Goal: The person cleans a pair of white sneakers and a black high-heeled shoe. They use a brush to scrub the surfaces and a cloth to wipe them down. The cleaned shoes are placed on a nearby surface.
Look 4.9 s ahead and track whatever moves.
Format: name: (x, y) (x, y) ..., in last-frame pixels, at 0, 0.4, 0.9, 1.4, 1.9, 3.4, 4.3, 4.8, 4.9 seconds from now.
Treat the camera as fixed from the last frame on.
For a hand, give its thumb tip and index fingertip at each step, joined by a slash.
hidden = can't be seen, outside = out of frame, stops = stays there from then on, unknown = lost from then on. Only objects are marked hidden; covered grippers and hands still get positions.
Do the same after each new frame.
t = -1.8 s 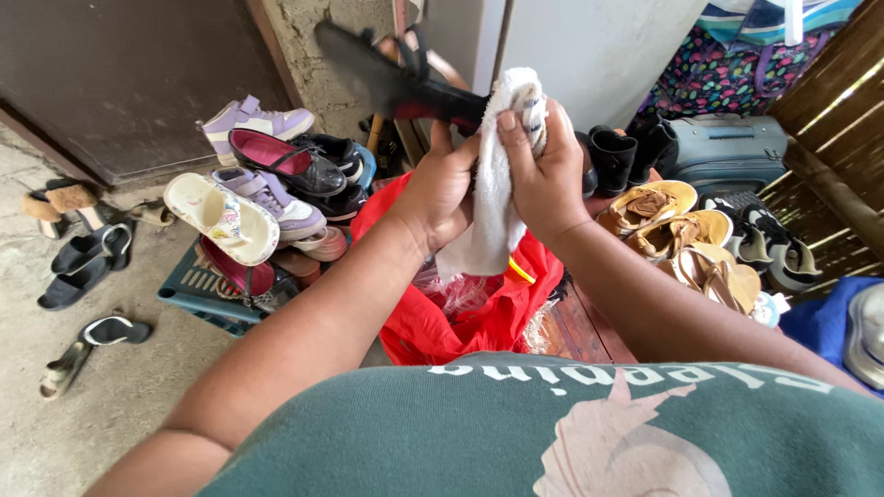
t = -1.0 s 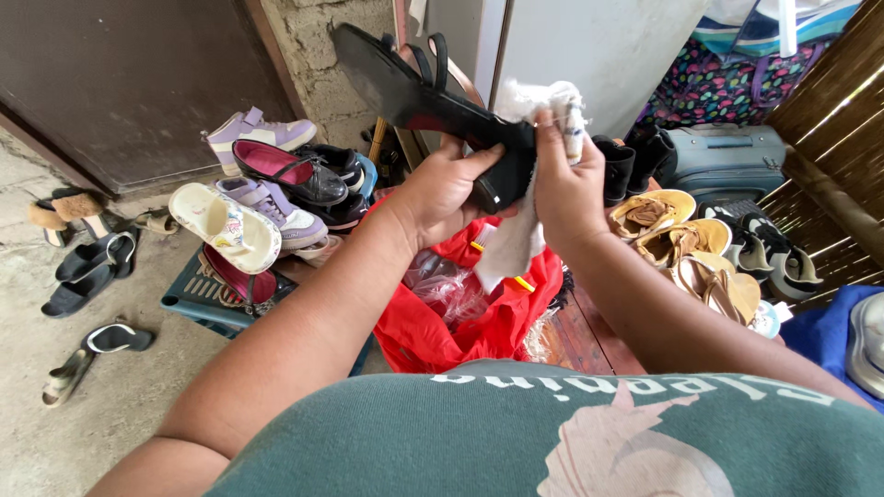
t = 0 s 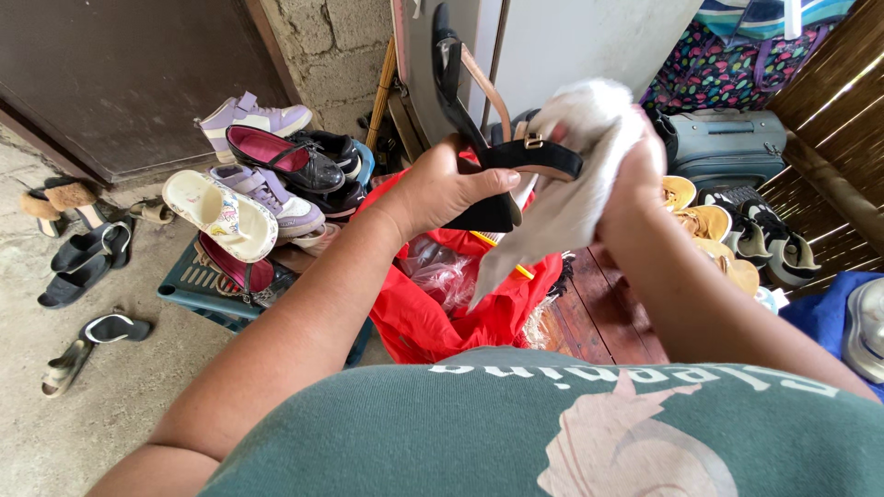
black block-heel sandal: (477, 138) (492, 102) (497, 89) (508, 116) (529, 109) (500, 126) (476, 157) (442, 170) (454, 169)
white cloth: (573, 166) (559, 137) (542, 195) (603, 127) (576, 109) (600, 112) (572, 125) (527, 167) (510, 193)
left hand: (515, 177)/(500, 146) (526, 198)/(502, 154) (523, 201)/(492, 146) (523, 197)/(514, 138) (537, 226)/(497, 160) (472, 187)/(493, 179) (442, 192)/(446, 190) (417, 165)/(456, 151) (426, 160)/(461, 146)
right hand: (634, 97)/(582, 93) (568, 68)/(516, 97) (485, 123)/(538, 154) (707, 58)/(614, 65) (545, 86)/(541, 109) (619, 77)/(586, 84) (614, 60)/(576, 67) (578, 121)/(551, 119) (537, 152)/(511, 150)

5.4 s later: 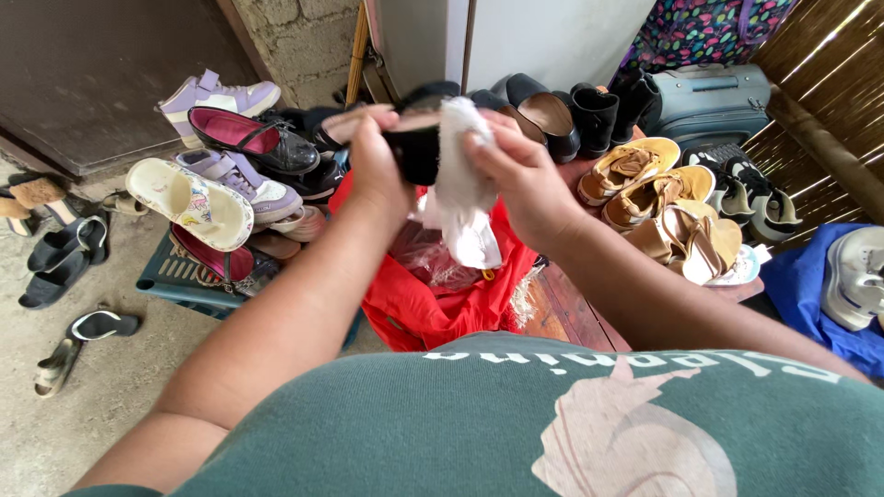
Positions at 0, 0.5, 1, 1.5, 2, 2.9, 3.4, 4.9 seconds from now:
black block-heel sandal: (401, 138) (424, 102) (539, 155) (568, 213) (559, 242) stops
white cloth: (463, 179) (469, 242) (469, 242) (459, 234) (457, 241) (457, 241) (543, 135) (550, 146)
red bag: (435, 273) (435, 273) (435, 273) (435, 273) (435, 273) (422, 238) (421, 240) (398, 258)
left hand: (392, 117)/(409, 113) (453, 128)/(463, 135) (539, 216)/(523, 202) (474, 262)/(470, 244) (433, 248)/(427, 233) (386, 248)/(363, 233) (370, 231)/(361, 214) (390, 173)/(379, 150)
right hand: (473, 147)/(454, 133) (508, 210)/(496, 208) (567, 210)/(549, 211) (585, 246)/(579, 249) (602, 257)/(617, 262) (495, 282)/(508, 269) (629, 82)/(574, 79) (559, 94)/(527, 96)

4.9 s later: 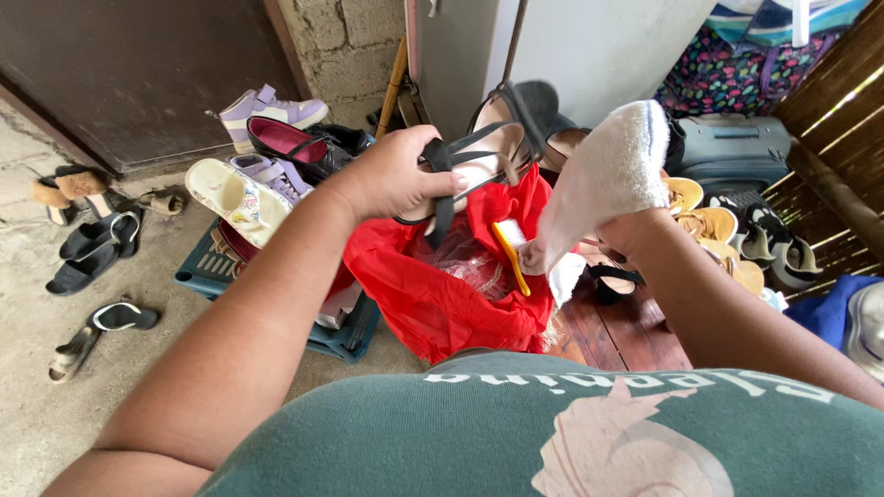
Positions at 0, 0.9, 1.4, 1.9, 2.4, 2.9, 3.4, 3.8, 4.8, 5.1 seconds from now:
black block-heel sandal: (477, 155) (510, 185) (501, 192) (498, 174) (532, 156) (542, 153) (542, 177) (518, 184) (497, 122) (475, 126)
white cloth: (608, 173) (564, 154) (555, 145) (549, 148) (605, 127) (641, 109) (561, 117) (545, 125) (532, 194) (591, 260)
left hand: (461, 187)/(449, 165) (512, 223)/(493, 201) (512, 214)/(490, 181) (509, 199)/(491, 160) (518, 201)/(488, 185) (524, 198)/(506, 180) (528, 206)/(498, 192) (514, 198)/(486, 189) (460, 160)/(454, 162) (450, 160)/(439, 167)
right hand: (624, 125)/(590, 125) (553, 111)/(530, 115) (520, 127)/(533, 107) (512, 147)/(520, 133) (569, 111)/(577, 113) (559, 101)/(546, 139) (629, 81)/(615, 92) (556, 131)/(555, 136) (601, 87)/(568, 108) (634, 121)/(610, 125)

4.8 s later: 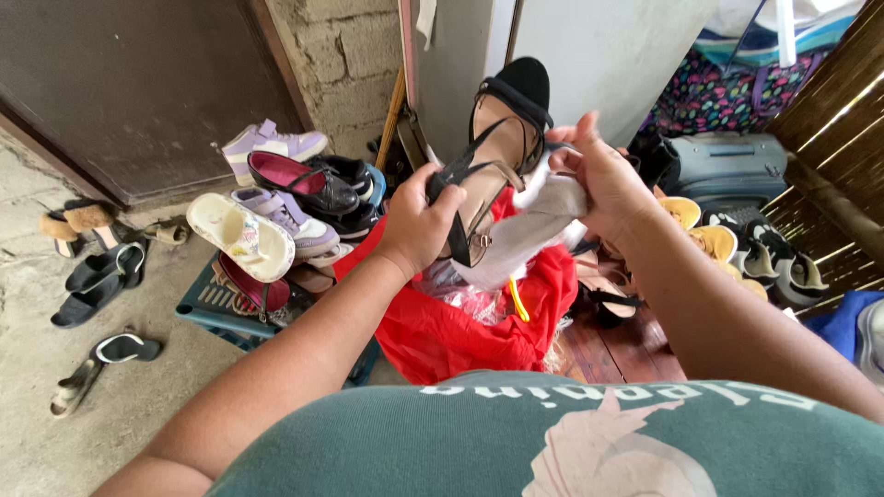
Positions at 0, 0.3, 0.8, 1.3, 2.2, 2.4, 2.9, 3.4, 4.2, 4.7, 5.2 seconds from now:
black block-heel sandal: (495, 155) (474, 158) (473, 166) (525, 172) (522, 160) (533, 159) (522, 144) (533, 138) (486, 113) (499, 101) (450, 135)
white cloth: (532, 221) (592, 284) (538, 214) (573, 152) (568, 186) (580, 175) (548, 189) (559, 197) (560, 200) (520, 155) (533, 185)
left hand: (460, 190)/(455, 192) (451, 190)/(441, 197) (456, 199)/(445, 203) (510, 226)/(490, 213) (500, 210)/(481, 191) (505, 209)/(486, 190) (491, 164)/(481, 161) (510, 215)/(515, 202) (476, 180)/(470, 165) (493, 195)/(466, 152) (424, 136)/(418, 145)
right hand: (592, 121)/(563, 140) (626, 151)/(603, 155) (546, 185)/(525, 191) (576, 124)/(569, 116) (574, 142)/(575, 138) (578, 139)/(582, 122) (547, 146)/(536, 151) (554, 131)/(549, 141) (536, 151)/(533, 151) (487, 159)/(485, 140) (551, 150)/(537, 135)

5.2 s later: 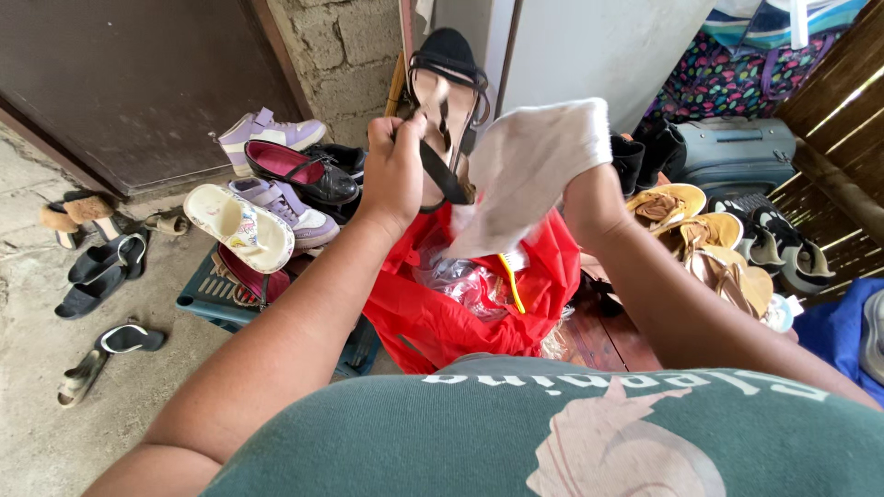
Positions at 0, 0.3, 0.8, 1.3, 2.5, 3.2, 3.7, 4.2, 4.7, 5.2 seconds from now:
black block-heel sandal: (445, 117) (474, 98) (492, 90) (480, 77) (508, 109) (525, 141) (477, 94) (472, 152) (454, 115) (485, 78)
white cloth: (532, 168) (500, 183) (509, 167) (526, 190) (504, 222) (526, 225) (509, 159) (531, 217) (529, 165) (496, 176)
left hand: (418, 119)/(412, 129) (441, 106)/(443, 123) (449, 103)/(465, 118) (481, 154)/(471, 119) (479, 197)/(493, 187) (497, 218)/(507, 213) (460, 127)/(448, 122) (489, 181)/(478, 154) (401, 104)/(445, 109) (446, 74)/(465, 82)
right hand: (551, 131)/(535, 115) (488, 181)/(478, 157) (476, 164)/(473, 147) (510, 149)/(507, 149) (503, 146)/(488, 157) (574, 132)/(554, 142) (489, 158)/(487, 163) (519, 133)/(511, 146) (564, 106)/(545, 111) (506, 123)/(486, 122)

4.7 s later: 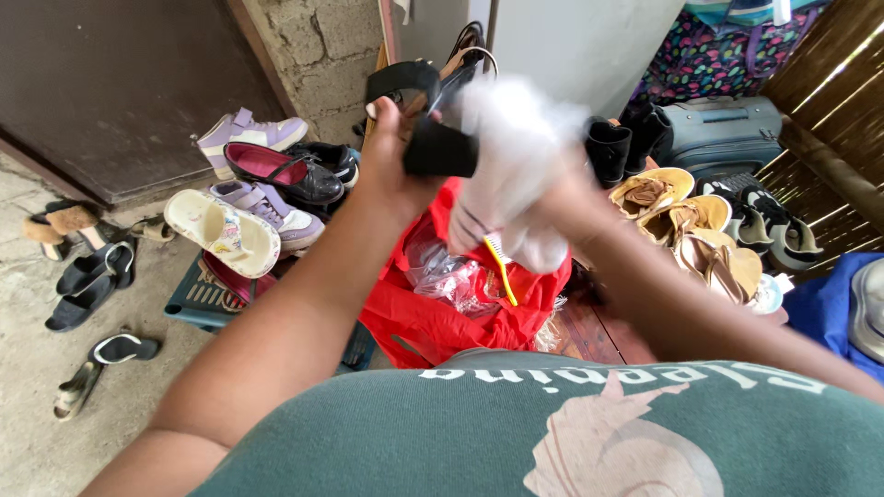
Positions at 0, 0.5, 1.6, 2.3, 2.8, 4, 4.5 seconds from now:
black block-heel sandal: (435, 110) (464, 72) (534, 42) (501, 69) (515, 75) (512, 132) (519, 126)
white cloth: (514, 159) (481, 171) (451, 118) (507, 167) (528, 169) (570, 138) (560, 143)
left hand: (381, 101)/(426, 105) (424, 69)/(444, 76) (516, 92)/(477, 48) (478, 128)/(483, 149) (449, 133)/(448, 141) (482, 103)/(496, 118) (501, 170)/(469, 148)
right hand: (547, 98)/(528, 102) (489, 117)/(469, 116) (555, 93)/(499, 85) (516, 146)/(520, 129) (535, 125)/(535, 108) (587, 87)/(543, 78) (592, 64)/(532, 81)

